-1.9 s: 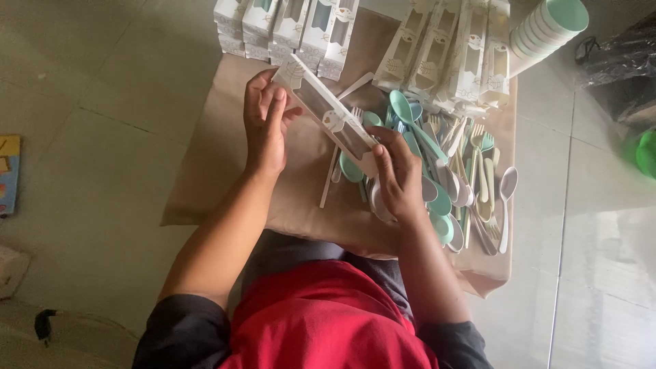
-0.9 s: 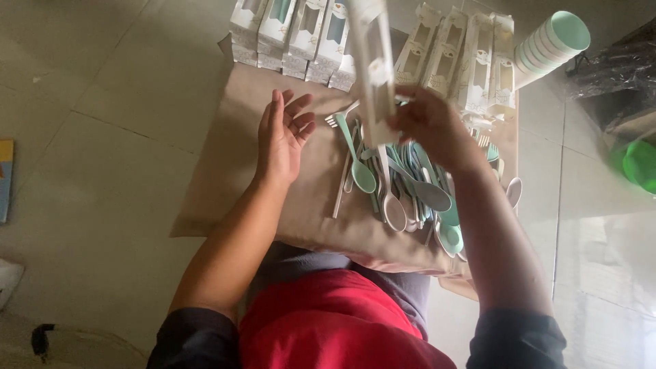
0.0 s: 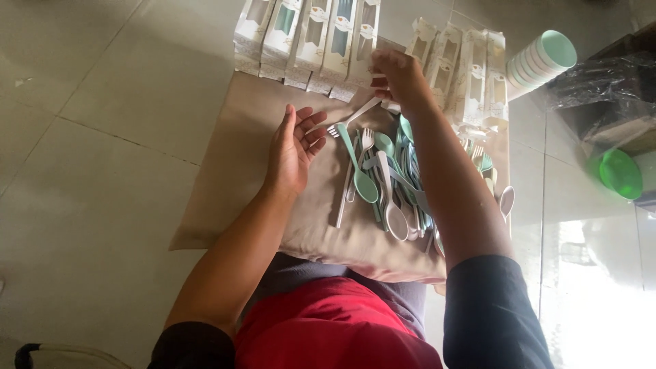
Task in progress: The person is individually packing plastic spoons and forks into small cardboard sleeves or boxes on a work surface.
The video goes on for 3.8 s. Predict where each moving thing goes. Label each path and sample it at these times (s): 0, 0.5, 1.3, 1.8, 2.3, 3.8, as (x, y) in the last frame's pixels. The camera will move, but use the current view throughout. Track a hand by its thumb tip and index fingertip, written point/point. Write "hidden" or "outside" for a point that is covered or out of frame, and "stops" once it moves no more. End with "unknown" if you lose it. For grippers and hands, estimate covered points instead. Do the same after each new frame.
white window box with leaf print: (420, 43) (412, 62) (403, 75) (367, 191) (302, 145) (268, 100)
left hand: (290, 107)/(309, 111) (291, 107)/(310, 112) (312, 114)/(326, 119) (344, 122)/(350, 128) (248, 107)/(264, 97) (233, 38)/(253, 45)
right hand: (376, 55)/(372, 68) (397, 104)/(401, 86) (400, 104)/(403, 112) (365, 259)/(363, 257) (366, 182)/(358, 186) (379, 64)/(373, 58)

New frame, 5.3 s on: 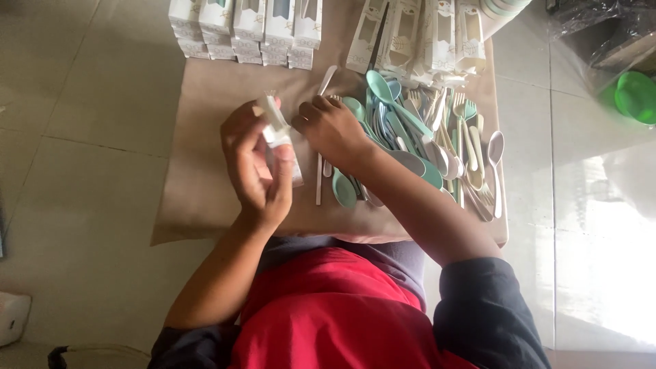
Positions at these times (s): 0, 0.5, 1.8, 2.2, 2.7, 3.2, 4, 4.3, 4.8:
white window box with leaf print: (280, 138) (261, 129) (359, 131) (349, 126) (310, 51) (341, 135) (339, 149) (332, 161) (327, 163)
pale pink plastic fork: (325, 85) (336, 116) hidden hidden (340, 120) hidden hidden hidden hidden
left hand: (286, 144)/(266, 112) (257, 129)/(215, 105) (356, 113)/(374, 99) (350, 105)/(373, 98) (296, 87)/(278, 23) (348, 107)/(376, 92) (358, 128)/(362, 76) (354, 117)/(358, 100) (355, 113)/(354, 107)
right hand: (303, 121)/(304, 127) (369, 145)/(354, 136) (405, 74)/(401, 64) (416, 69)/(412, 55) (391, 89)/(399, 60) (392, 92)/(407, 73) (379, 99)/(388, 77) (375, 106)/(388, 86) (369, 109)/(370, 94)

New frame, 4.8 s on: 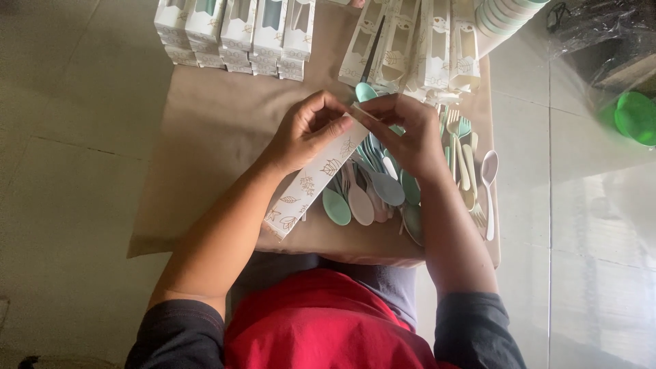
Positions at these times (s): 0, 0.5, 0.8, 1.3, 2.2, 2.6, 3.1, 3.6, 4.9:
left hand: (347, 124)/(346, 117) (350, 128)/(346, 118) (356, 139)/(356, 103) (354, 138)/(358, 121) (341, 116)/(340, 106) (348, 126)/(345, 116) (355, 141)/(347, 115) (354, 137)/(346, 112) (344, 122)/(349, 91)
right hand: (361, 121)/(362, 104) (372, 114)/(371, 107) (374, 109)/(379, 92) (376, 106)/(381, 87) (363, 124)/(357, 124) (369, 119)/(376, 92) (368, 123)/(366, 110) (367, 123)/(366, 116) (363, 128)/(363, 113)

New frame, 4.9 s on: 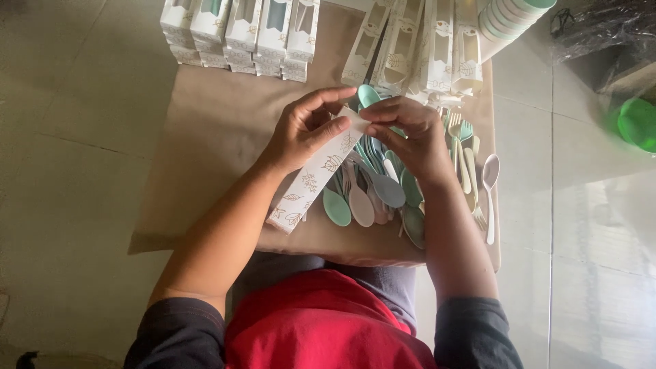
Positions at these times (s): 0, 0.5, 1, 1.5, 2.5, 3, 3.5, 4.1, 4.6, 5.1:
white window box with leaf print: (318, 170) (317, 170) (319, 169) (320, 171) (328, 83) (286, 100) (310, 114) (310, 120) (307, 149) (311, 150)
pale pink plastic fork: hidden hidden hidden hidden (334, 132) (334, 132) (352, 98) (375, 52) (396, 78) (380, 86)
left hand: (347, 124)/(352, 94) (343, 125)/(353, 103) (347, 121)/(350, 95) (349, 123)/(348, 106) (279, 66)/(298, 56) (274, 73)/(303, 75) (303, 77)/(328, 77) (317, 95)/(304, 69) (316, 117)/(336, 84) (307, 125)/(317, 96)
right hand: (365, 130)/(366, 115) (374, 119)/(370, 115) (370, 125)/(366, 115) (361, 131)/(365, 119) (399, 126)/(397, 118) (356, 151)/(355, 137) (363, 127)/(360, 128) (409, 92)/(417, 86) (433, 81)/(450, 80) (420, 86)/(445, 75)

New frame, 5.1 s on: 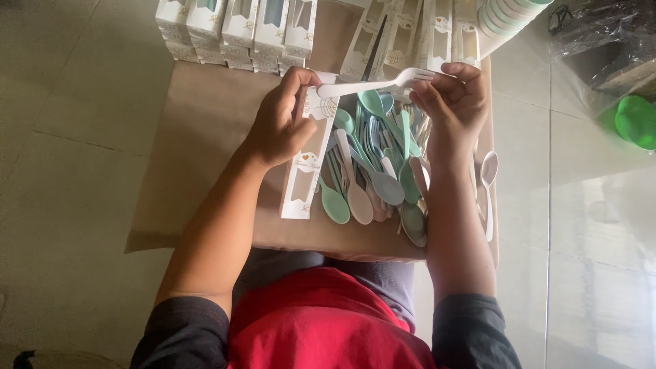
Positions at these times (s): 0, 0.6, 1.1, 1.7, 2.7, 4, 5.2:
white window box with leaf print: (310, 149) (316, 149) (310, 176) (319, 152) (317, 127) stops
pale pink plastic fork: (379, 84) (386, 80) (368, 113) (341, 124) (334, 99) stops
left hand: (306, 123)/(315, 94) (310, 123)/(303, 84) (323, 143)/(336, 114) (338, 129)/(342, 101) (330, 101)/(337, 73) stops
right hand: (419, 83)/(445, 72) (431, 78)/(450, 73) (402, 90)/(408, 84) (443, 83)/(434, 68) (431, 134)/(419, 139) (389, 133)/(395, 140) (386, 127)/(386, 118)

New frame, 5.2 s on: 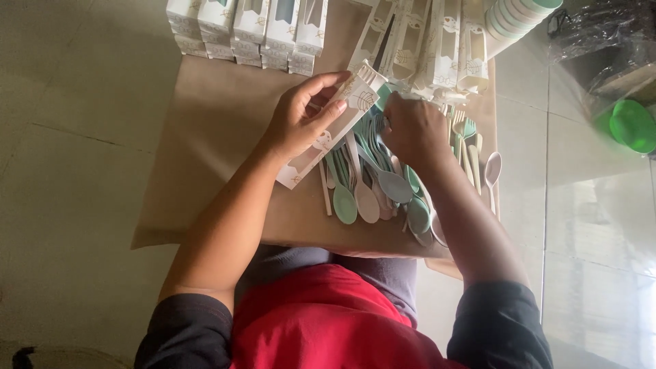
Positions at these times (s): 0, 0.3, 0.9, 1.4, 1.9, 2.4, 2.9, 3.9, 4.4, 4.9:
white window box with leaf print: (330, 127) (331, 127) (331, 103) (327, 100) (344, 108) (343, 105) stops
pale pink plastic fork: (346, 100) (350, 98) (340, 81) (333, 75) hidden hidden hidden hidden hidden hidden
pale plastic chopstick: hidden (410, 106) (399, 126) (399, 90) (458, 50) hidden hidden hidden hidden hidden
pale plastic chopstick: hidden hidden hidden hidden hidden hidden hidden hidden (405, 123) (418, 104)
left hand: (343, 102)/(349, 75) (344, 106)/(350, 77) (337, 102)/(328, 64) (335, 93)/(325, 69) (348, 111)/(339, 90) stops
right hand: (392, 126)/(392, 118) (430, 67)/(436, 42) (413, 113)/(419, 101) (410, 112)/(402, 109) (405, 44)/(417, 50) (393, 84)/(366, 68) (425, 126)/(420, 144) (397, 132)/(400, 142) (404, 86)/(404, 85) (420, 106)/(425, 98)

